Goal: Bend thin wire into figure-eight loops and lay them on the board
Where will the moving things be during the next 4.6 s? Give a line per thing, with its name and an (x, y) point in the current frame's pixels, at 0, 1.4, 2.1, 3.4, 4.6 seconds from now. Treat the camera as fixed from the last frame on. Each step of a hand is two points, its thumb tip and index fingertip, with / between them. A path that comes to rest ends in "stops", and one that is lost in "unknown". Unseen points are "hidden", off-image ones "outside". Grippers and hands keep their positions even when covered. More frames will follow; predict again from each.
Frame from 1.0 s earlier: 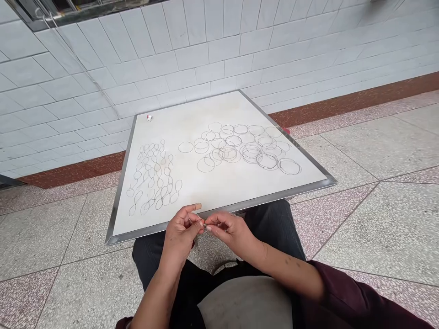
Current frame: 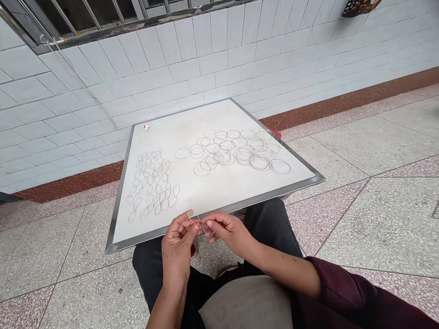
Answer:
left hand: (198, 223)/(191, 212) (197, 225)/(193, 217) (200, 224)/(193, 214) (204, 229)/(198, 217) (203, 230)/(191, 214)

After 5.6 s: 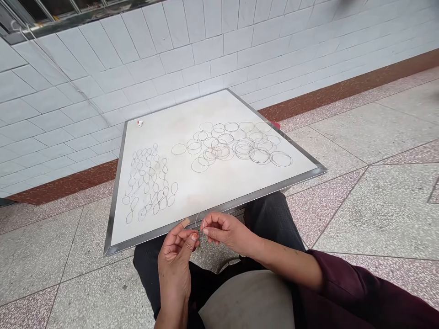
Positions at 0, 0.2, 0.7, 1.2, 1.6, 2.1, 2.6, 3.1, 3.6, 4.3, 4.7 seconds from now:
thin wire loop: (198, 225) (199, 225) (200, 227) (200, 228) (200, 229) (201, 230) (202, 235) stops
left hand: (196, 233)/(186, 221) (197, 234)/(187, 220) (199, 232)/(188, 220) (200, 230)/(188, 219) (200, 230)/(188, 218) (203, 231)/(189, 216) (201, 232)/(187, 216) (204, 234)/(190, 217) (202, 234)/(189, 218) (209, 238)/(204, 223) (204, 235)/(187, 217)

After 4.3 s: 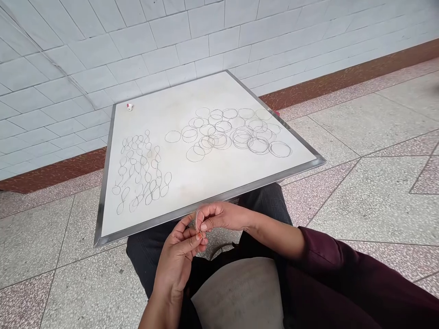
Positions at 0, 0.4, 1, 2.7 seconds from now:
thin wire loop: (198, 228) (197, 230) (168, 199) (150, 132)
left hand: (203, 232)/(198, 215) (197, 229)/(180, 209) (172, 198)/(160, 190) (148, 128)/(145, 129)
right hand: (200, 229)/(199, 232) (197, 226)/(195, 226) (204, 217)/(203, 214) unknown

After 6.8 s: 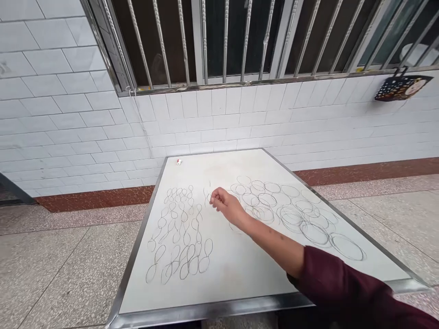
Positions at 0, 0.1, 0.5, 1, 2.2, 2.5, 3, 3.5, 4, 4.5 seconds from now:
thin wire loop: (209, 192) (214, 215) (237, 306) (254, 322) (258, 322) outside outside outside outside outside
right hand: (213, 201)/(212, 202) (217, 224)/(217, 225) (247, 319)/(247, 322) (265, 328)/outside outside outside outside outside outside outside

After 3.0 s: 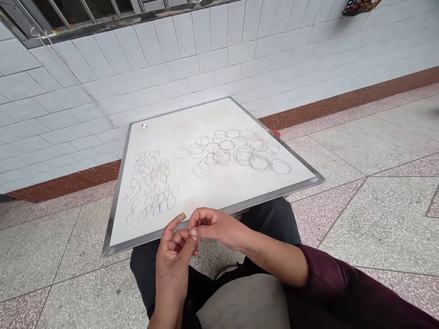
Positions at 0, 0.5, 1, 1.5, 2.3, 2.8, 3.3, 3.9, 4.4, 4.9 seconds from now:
thin wire loop: (197, 229) (199, 232) (187, 225) (191, 227) (190, 228) (184, 230) (182, 237) (184, 235) (184, 233) (182, 230)
left hand: (197, 232)/(185, 216) (199, 236)/(187, 217) (191, 232)/(179, 219) (196, 234)/(185, 219) (189, 231)/(176, 218) (187, 233)/(175, 221) (183, 234)/(174, 223) (181, 233)/(175, 224) (183, 233)/(171, 223) (184, 233)/(163, 221)
right hand: (189, 234)/(193, 231) (191, 232)/(192, 232) (194, 240)/(192, 227) (195, 243)/(196, 231) (189, 249)/(193, 237) (192, 245)/(188, 239) (188, 273)/(188, 248) (195, 245)/(185, 239) (198, 240)/(186, 238) (194, 237)/(189, 237)

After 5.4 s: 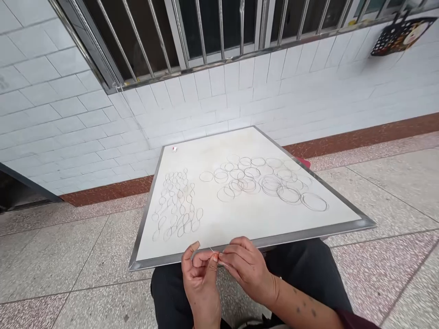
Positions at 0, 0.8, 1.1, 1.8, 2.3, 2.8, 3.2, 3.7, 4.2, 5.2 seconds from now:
thin wire loop: (213, 252) (215, 262) (218, 264) (216, 264) (216, 269) (211, 270) (214, 271) (217, 263) (207, 267) (213, 260)
left hand: (214, 255)/(195, 245) (213, 263)/(193, 249) (216, 265)/(196, 250) (215, 266)/(202, 255) (215, 269)/(199, 251) (213, 275)/(198, 256) (213, 275)/(200, 258) (219, 270)/(203, 252) (212, 268)/(197, 253) (215, 265)/(200, 247)
right hand: (224, 260)/(219, 260) (222, 265)/(221, 272) (221, 263)/(223, 276) (219, 268)/(218, 273) (217, 277)/(224, 283) (219, 283)/(224, 292) (222, 278)/(223, 287) (225, 269)/(219, 272) (219, 283)/(217, 264) (218, 267)/(222, 270)

